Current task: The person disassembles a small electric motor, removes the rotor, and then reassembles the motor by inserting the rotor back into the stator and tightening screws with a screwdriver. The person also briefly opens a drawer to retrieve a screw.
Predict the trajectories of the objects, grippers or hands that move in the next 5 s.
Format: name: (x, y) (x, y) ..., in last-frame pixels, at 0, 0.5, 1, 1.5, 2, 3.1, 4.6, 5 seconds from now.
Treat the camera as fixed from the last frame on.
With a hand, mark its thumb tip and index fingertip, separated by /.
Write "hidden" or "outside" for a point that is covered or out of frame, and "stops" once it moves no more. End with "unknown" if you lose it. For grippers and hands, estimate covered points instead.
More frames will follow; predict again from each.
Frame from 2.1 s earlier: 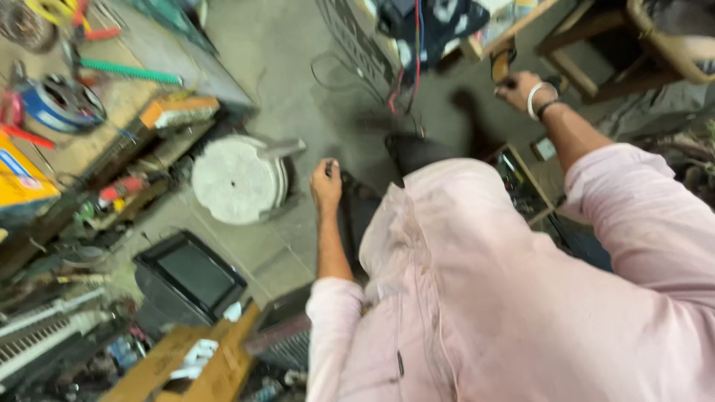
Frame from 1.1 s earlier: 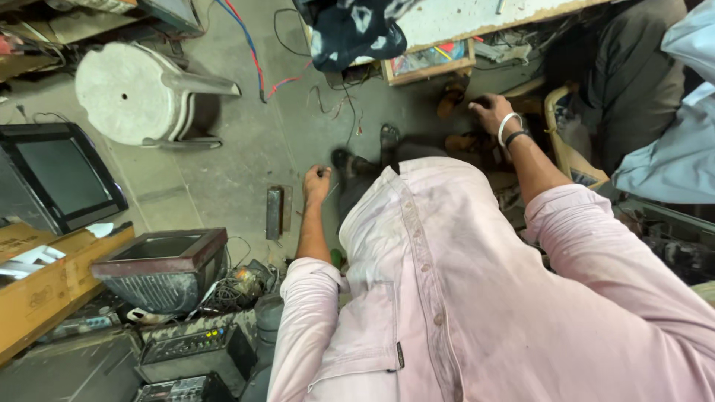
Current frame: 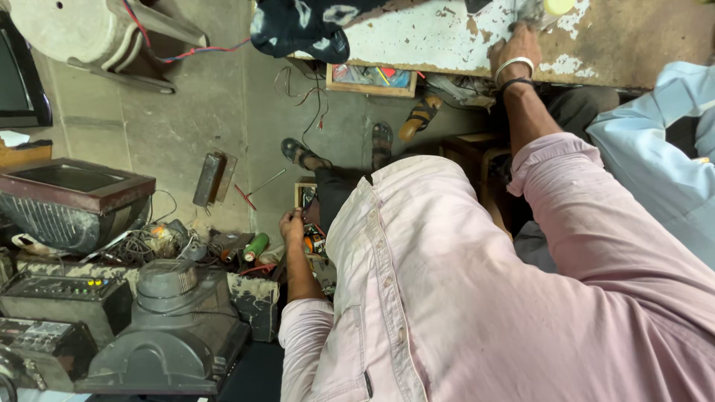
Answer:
left hand: (299, 194)/(302, 199) (312, 188)/(314, 192) (327, 178)/(327, 182) (345, 148)/(350, 149) (346, 116)/(360, 113) (412, 71)/(410, 63) (464, 101)/(475, 110) (481, 93)/(491, 102)
right hand: (502, 37)/(512, 28) (450, 33)/outside (461, 31)/(459, 21) (440, 78)/(438, 69) (360, 134)/(357, 113) (473, 70)/(496, 21) outside (520, 83)/(517, 78)

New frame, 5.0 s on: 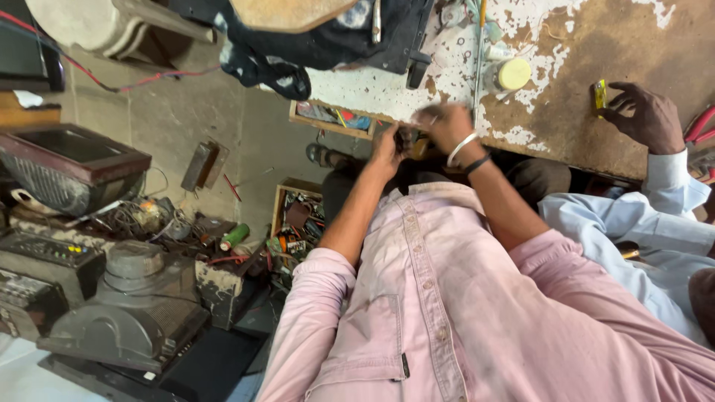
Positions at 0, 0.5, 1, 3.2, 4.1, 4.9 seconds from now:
T-wrench with yellow handle: (478, 61) (478, 61) (478, 61) (531, 73) (501, 36) hidden
bunch of small screws: hidden (390, 149) (401, 142) (396, 154) hidden (50, 103)
left hand: (396, 121)/(405, 130) (389, 139)/(400, 130) (395, 127)/(409, 124) (379, 142)/(403, 139) (309, 147)/(324, 163) (41, 96)/(34, 86)
right hand: (421, 117)/(422, 112) (443, 41)/(439, 33) (444, 29)/(439, 21) outside (336, 191)/(334, 173) (17, 100)/(1, 71)

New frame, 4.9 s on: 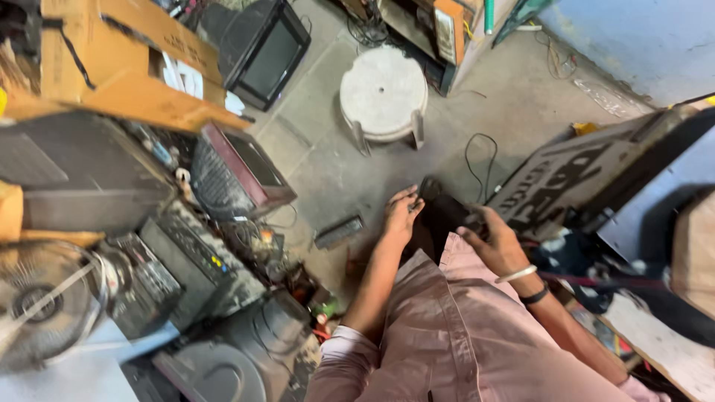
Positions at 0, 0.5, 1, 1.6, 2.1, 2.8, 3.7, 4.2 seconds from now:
bunch of small screws: (411, 203) hidden hidden outside outside stops
left hand: (412, 195)/(415, 187) (422, 36)/(426, 37) outside outside outside outside outside outside
right hand: (460, 232)/(468, 207) (501, 122)/(505, 125) (470, 30)/(476, 33) outside (431, 11)/(441, 3) (431, 14)/(440, 5) outside outside

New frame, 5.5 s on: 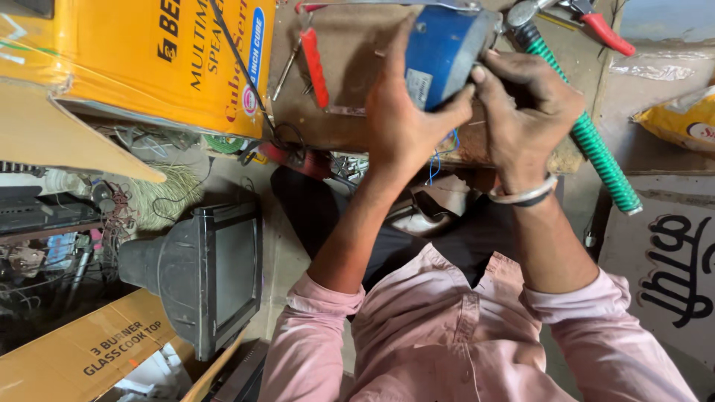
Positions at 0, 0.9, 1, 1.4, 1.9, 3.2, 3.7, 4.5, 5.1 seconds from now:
blue electric motor: (449, 54) (470, 74) (470, 78) (474, 77) (488, 69) (430, 60) (448, 61) (449, 65) (446, 68)
orange-handled screwdriver: (496, 97) (496, 97) (496, 97) (496, 97) (496, 97) (519, 68) (679, 171) (564, 153) (549, 161)
small metal screw: (480, 61) (497, 83) (499, 86) (507, 95) hidden hidden hidden (461, 103) (461, 103)
left hand: (469, 89)/(410, 11) (477, 106)/(436, 39) (480, 108)/(438, 39) (484, 109)/(446, 41) (399, 87)/(384, 49) (457, 96)/(379, 29) (471, 97)/(418, 22) (471, 89)/(414, 26) (469, 87)/(411, 31)
right hand: (477, 68)/(491, 58) (501, 80)/(507, 113) (505, 79)/(497, 117) (528, 81)/(502, 129) (526, 134)/(527, 140) (504, 102)/(506, 82) (673, 169)/(647, 143) (605, 191)/(641, 180) (573, 202)/(598, 190)

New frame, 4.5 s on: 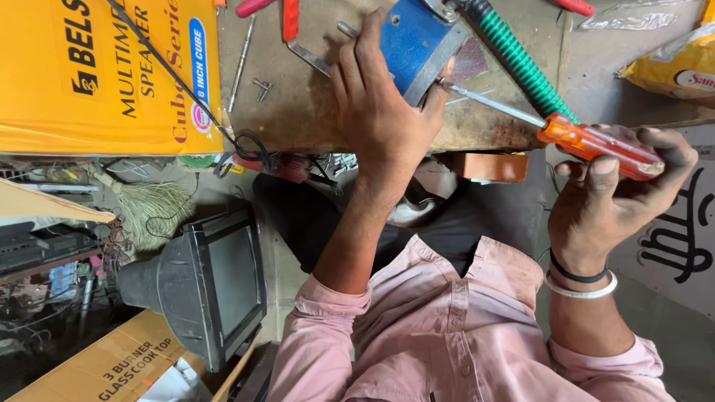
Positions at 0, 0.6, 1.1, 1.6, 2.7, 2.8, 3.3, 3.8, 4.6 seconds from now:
orange-handled screwdriver: (553, 128) (540, 139) (535, 154) (521, 165) (537, 159) (533, 158) (537, 162) (528, 162) (505, 173)
left hand: (447, 70)/(376, 11) (445, 69)/(373, 17) (443, 83)/(373, 24) (447, 82)/(372, 23) (446, 83)/(376, 22) (445, 82)/(376, 24) (450, 82)/(376, 24) (442, 85)/(375, 22) (445, 83)/(369, 27)
right hand: (602, 164)/(641, 145) (569, 179)/(596, 162) (572, 180)/(564, 187) (562, 167)/(528, 179) (548, 184)/(570, 164) (545, 185)/(568, 164) (548, 185)/(569, 164) (566, 156)/(527, 164) (552, 186)/(528, 176)

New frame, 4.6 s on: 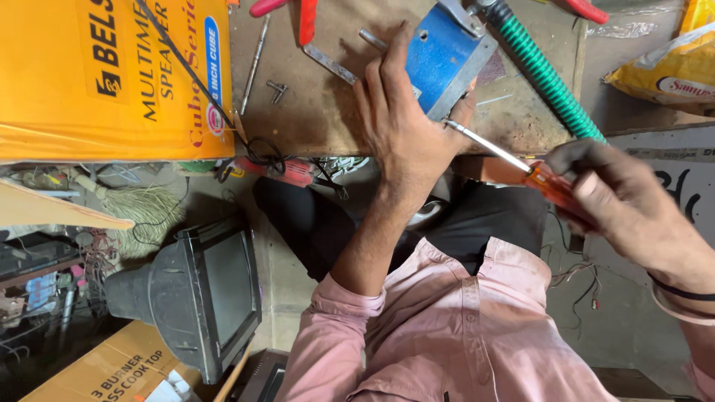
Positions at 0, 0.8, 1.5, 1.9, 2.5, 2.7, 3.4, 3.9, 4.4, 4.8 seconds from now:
orange-handled screwdriver: (536, 173) (557, 163) (548, 165) (549, 169) (556, 165) (555, 161) (553, 166) (558, 163) (548, 169) (541, 166)
right hand: (583, 186)/(555, 177) (557, 184)/(586, 158) (548, 184)/(575, 166) (561, 196)/(564, 179) (561, 191)/(565, 165) (576, 182)/(572, 166) (558, 195)/(568, 172) (569, 180)/(586, 163) (564, 185)/(552, 196) (556, 183)/(532, 182)

